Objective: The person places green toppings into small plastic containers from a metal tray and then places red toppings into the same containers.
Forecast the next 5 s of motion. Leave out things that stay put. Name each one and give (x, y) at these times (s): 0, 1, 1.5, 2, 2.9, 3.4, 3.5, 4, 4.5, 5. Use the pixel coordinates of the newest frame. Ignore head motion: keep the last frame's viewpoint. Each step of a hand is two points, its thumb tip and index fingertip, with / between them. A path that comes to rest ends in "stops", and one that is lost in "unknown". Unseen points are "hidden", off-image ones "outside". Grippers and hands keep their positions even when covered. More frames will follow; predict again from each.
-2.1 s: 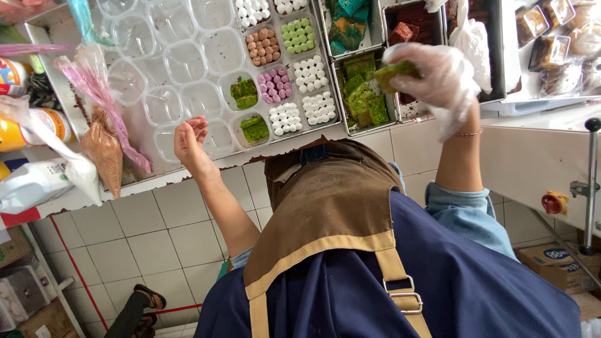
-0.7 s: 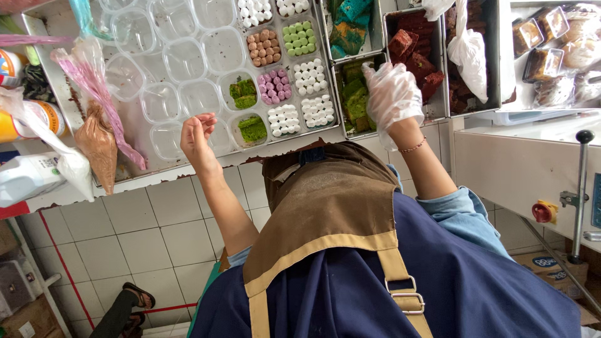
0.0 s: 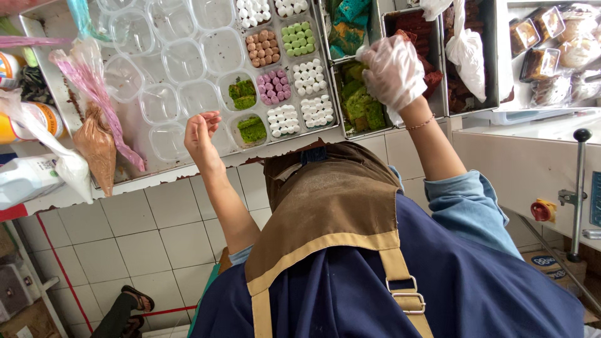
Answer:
left hand: (199, 117)/(210, 120) (200, 118)/(211, 118) (200, 117)/(212, 118) (202, 115)/(213, 116) (205, 118)/(216, 117) (203, 121)/(215, 122) (203, 122)/(215, 122) (205, 122)/(216, 121) (192, 121)/(204, 120) (164, 114)/(180, 115)
right hand: (365, 67)/(361, 59) (374, 100)/(383, 98) (371, 75)/(374, 80) (379, 92)/(366, 93) (368, 109)/(370, 105) (375, 81)/(376, 75) (377, 76)/(382, 75) (375, 109)/(380, 108) (379, 114)/(378, 116) (378, 114)/(375, 101)

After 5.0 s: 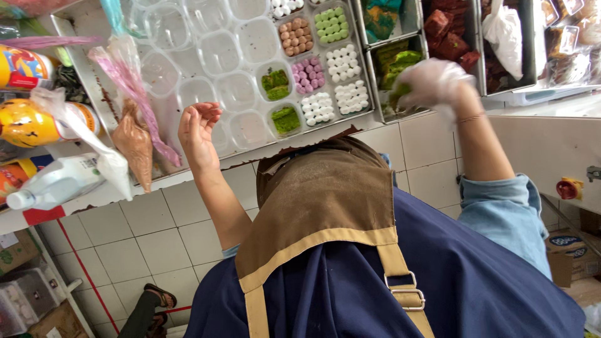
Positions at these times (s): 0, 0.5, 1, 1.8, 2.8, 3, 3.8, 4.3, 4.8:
green cake slice: (399, 93) (264, 24) (262, 45) stops
left hand: (193, 110)/(207, 111) (160, 117)/(177, 115) (155, 120)/(172, 118) (163, 117)/(180, 116) (171, 117)/(189, 116) (175, 116)/(192, 115) (197, 101)/(212, 103) (249, 85)/(261, 89) (259, 94)/(270, 96)
right hand: (402, 104)/(398, 92) (273, 32)/(275, 19) (272, 38)/(273, 42) (254, 23)/(265, 34) (269, 33)/(268, 31) (269, 33)/(266, 33) (377, 28)/(377, 18) (378, 91)/(376, 75) (367, 83)/(365, 81)

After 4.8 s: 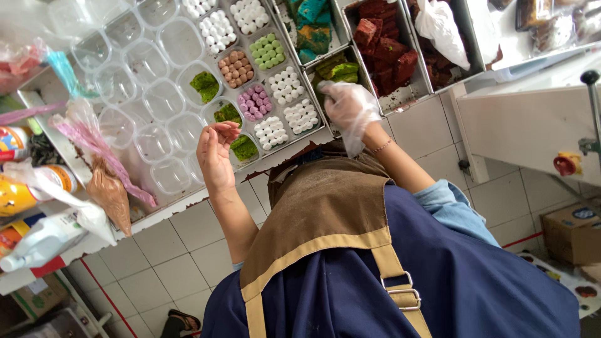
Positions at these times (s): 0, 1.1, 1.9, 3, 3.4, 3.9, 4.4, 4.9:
left hand: (211, 130)/(225, 129) (151, 167)/(168, 162) (122, 183)/(138, 176) (139, 174)/(155, 167) (164, 146)/(181, 143) (185, 132)/(204, 130) (183, 135)/(201, 132) (152, 150)/(170, 147)
right hand: (325, 98)/(324, 95) (240, 45)/(236, 30) (214, 42)/(218, 38) (218, 46)/(228, 47) (373, 99)/(370, 89) (381, 105)/(374, 99) (376, 116)/(367, 108) (312, 52)/(313, 51)

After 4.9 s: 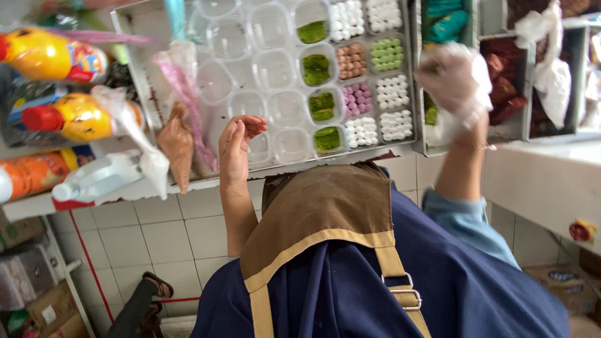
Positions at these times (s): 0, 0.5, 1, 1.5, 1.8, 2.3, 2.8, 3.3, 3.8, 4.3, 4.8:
left hand: (239, 122)/(255, 123) (204, 138)/(219, 135) (208, 134)/(224, 132) (214, 136)/(230, 133) (218, 136)/(234, 135) (220, 140)/(236, 140) (221, 142)/(237, 141) (225, 144)/(241, 143) (257, 142)/(271, 144) (308, 133)/(319, 137) (340, 131)/(351, 135)
right hand: (419, 73)/(419, 72) (316, 11)/(310, 10) (325, 24)/(321, 30) (320, 21)/(304, 21) (320, 66)/(321, 65) (317, 65)/(315, 63) (322, 108)/(323, 116) (328, 138)/(331, 145) (316, 146)/(313, 145) (437, 121)/(435, 109) (421, 112)/(436, 104)

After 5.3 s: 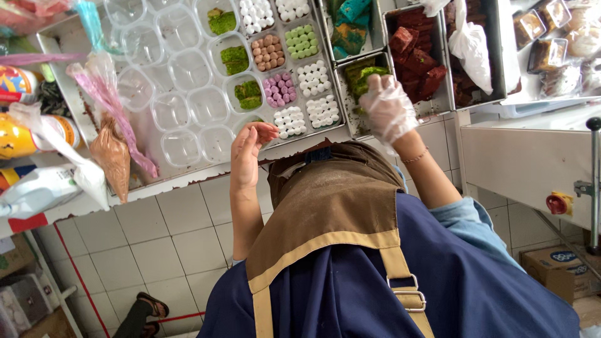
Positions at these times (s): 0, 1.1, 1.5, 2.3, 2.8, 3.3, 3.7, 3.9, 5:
stack of green cake slices: hidden (369, 71) (371, 79) (375, 103) (358, 113) (354, 119) stops
green cake slice: hidden hidden hidden (358, 73) (358, 73) (358, 73) (352, 75) (348, 80) (345, 112)
left hand: (254, 128)/(268, 130) (234, 131)/(249, 130) (233, 132)/(249, 130) (233, 133)/(249, 131) (238, 132)/(253, 131) (237, 135)/(252, 133) stops
right hand: (369, 100)/(372, 91) (363, 78)/(376, 80) (374, 107)/(380, 100) (375, 102)/(377, 86) (366, 115)/(368, 102) (369, 70)/(374, 58) (363, 79)/(370, 69) (355, 84)/(359, 79) (358, 118)/(371, 100)

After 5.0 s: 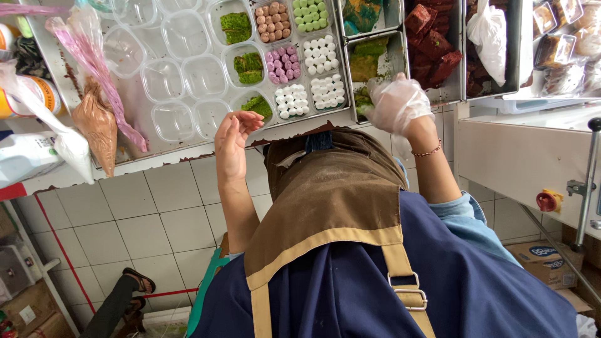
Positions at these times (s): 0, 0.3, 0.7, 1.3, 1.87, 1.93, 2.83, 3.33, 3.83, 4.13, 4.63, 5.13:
green cake slice: (364, 66) (364, 66) (364, 66) (364, 66) (375, 65) (378, 64) outside outside stops
left hand: (234, 118)/(250, 117) (220, 119)/(237, 117) (218, 123)/(234, 122) (232, 121)/(248, 121) (230, 120)/(246, 120) (227, 120)/(243, 119) (131, 146)/(146, 140) (130, 119)/(146, 112) (135, 115)/(152, 110) (140, 113)/(159, 109) (137, 117)/(156, 113) (136, 118)/(156, 114)
right hand: (364, 105)/(378, 87) (363, 108)/(365, 79) (367, 101)/(370, 81) (361, 59)/(396, 32) (375, 69)/(382, 60) (379, 68)/(386, 57) outside outside outside outside outside outside

